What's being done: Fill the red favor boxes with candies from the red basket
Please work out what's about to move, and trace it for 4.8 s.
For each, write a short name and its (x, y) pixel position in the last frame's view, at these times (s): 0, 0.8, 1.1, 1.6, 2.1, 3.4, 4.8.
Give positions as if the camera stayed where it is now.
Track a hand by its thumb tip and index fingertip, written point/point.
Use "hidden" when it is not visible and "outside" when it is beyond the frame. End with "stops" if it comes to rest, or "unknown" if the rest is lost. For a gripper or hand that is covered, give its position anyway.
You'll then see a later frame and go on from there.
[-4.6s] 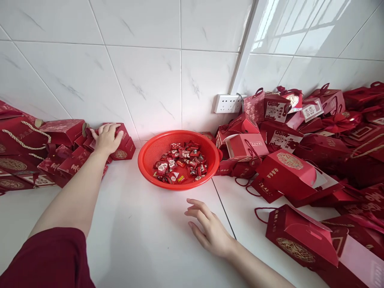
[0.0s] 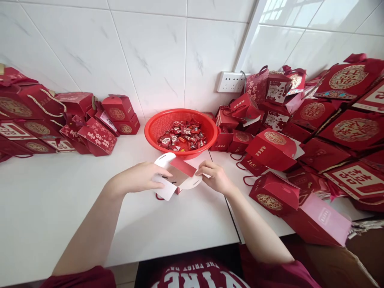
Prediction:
small red favor box with white label and cord handles: (178, 176) (180, 178) (182, 178) (189, 186) (192, 189) (192, 184) (182, 180)
left hand: (164, 183)/(173, 180) (174, 191)/(178, 197) (186, 201)/(185, 199) (186, 208)/(181, 205) (190, 205)/(195, 196) (185, 178)/(183, 162) (184, 198)/(171, 156)
right hand: (201, 172)/(196, 177) (191, 194)/(184, 191) (188, 193)/(187, 193) (200, 175)/(206, 176) (203, 180)/(212, 188) (203, 171)/(200, 164) (188, 196)/(190, 158)

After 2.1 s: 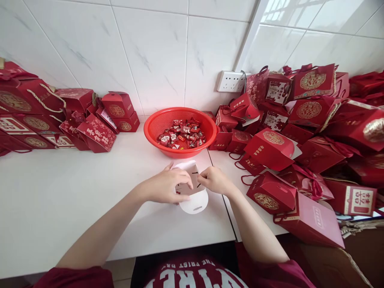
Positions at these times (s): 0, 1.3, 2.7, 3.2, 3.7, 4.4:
small red favor box with white label and cord handles: (190, 186) (189, 180) (180, 177) stops
left hand: (187, 201)/(192, 193) (183, 175)/(181, 159) (182, 195)/(169, 153) (180, 190)/(173, 156) stops
right hand: (200, 178)/(209, 186) (200, 168)/(198, 161) (185, 192)/(188, 156) (200, 146)/(194, 143) (190, 145)/(188, 136) (187, 142)/(181, 137)

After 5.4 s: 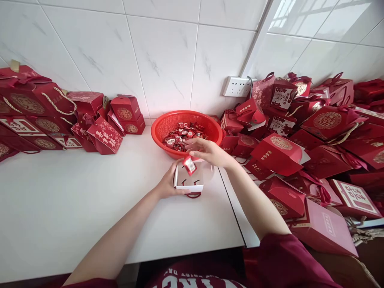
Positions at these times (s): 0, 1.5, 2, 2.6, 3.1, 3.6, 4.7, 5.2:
red wrapped candy with white label: (190, 166) (194, 181) stops
left hand: (190, 193)/(185, 159) (181, 141)/(174, 140) (181, 138)/(176, 139) stops
right hand: (191, 153)/(186, 144) (199, 195)/(196, 160) stops

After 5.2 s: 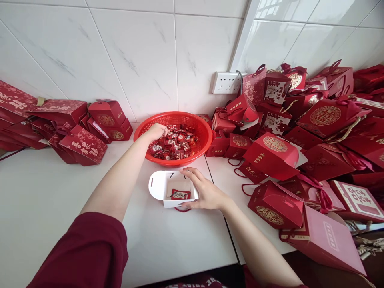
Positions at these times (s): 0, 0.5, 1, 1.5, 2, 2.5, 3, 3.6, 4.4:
red and gold wrapped candy: hidden hidden (167, 129) (176, 194) hidden hidden hidden hidden hidden
dark red wrapped candy: hidden hidden hidden hidden hidden hidden (179, 155) (169, 140) (188, 188)
left hand: (167, 134)/(168, 137) (171, 149)/(169, 146) (175, 135)/(174, 131) (168, 193)/(171, 202) (161, 153)/(166, 154) (166, 144)/(171, 142) (176, 157)/(186, 153) (180, 145)/(179, 140) (176, 213)/(167, 174)
right hand: (184, 208)/(180, 171) (184, 208)/(180, 172) (183, 209)/(182, 167) (181, 215)/(181, 170) (180, 212)/(182, 168) (181, 210)/(181, 167) (181, 209)/(181, 166) (182, 207)/(182, 166) (183, 217)/(184, 168)

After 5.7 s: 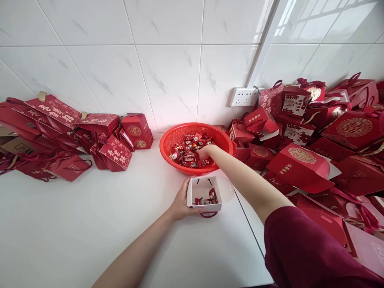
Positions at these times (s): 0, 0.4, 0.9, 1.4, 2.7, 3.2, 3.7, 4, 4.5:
small red favor box with white label and cord handles: (204, 194) (204, 194) (204, 194) (205, 194) (207, 195) (206, 195) (211, 207) (211, 204) (211, 200)
orange-red wrapped candy: hidden hidden hidden (199, 154) (208, 193) stops
left hand: (205, 212)/(196, 176) (204, 211)/(196, 177) (205, 211)/(196, 176) (205, 211)/(197, 177) (205, 213)/(198, 177) (206, 213)/(198, 178) (207, 231)/(199, 186) (210, 229)/(197, 181) (183, 201)/(182, 185)
right hand: (202, 159)/(193, 151) (208, 162)/(192, 149) (204, 165)/(198, 155) (199, 160)/(198, 158) unknown

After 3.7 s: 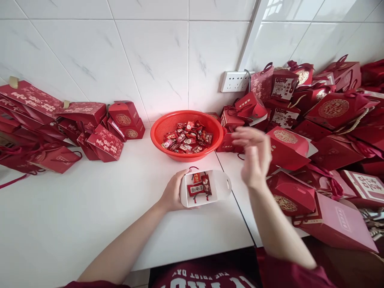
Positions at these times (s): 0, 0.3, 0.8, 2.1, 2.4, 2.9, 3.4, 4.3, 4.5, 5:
small red favor box with white label and cord handles: (199, 188) (199, 185) (199, 182) (195, 187) (195, 188) (194, 188) (195, 188) (149, 176) (127, 153) (114, 95)
left hand: (196, 209)/(188, 170) (199, 208)/(186, 165) (172, 184)/(171, 169) (184, 185)/(177, 164) (190, 197)/(192, 174) (189, 194)/(193, 173) (190, 194)/(195, 177) (152, 185)/(145, 166) (119, 151)/(114, 138) (118, 89)/(108, 81)
right hand: (249, 143)/(240, 133) (228, 156)/(221, 158) (224, 160)/(215, 166) (210, 174)/(202, 174) (217, 173)/(203, 174) (206, 178)/(202, 171) (204, 180)/(199, 170) (202, 177)/(199, 175) (202, 176)/(200, 168) (201, 174)/(198, 169)

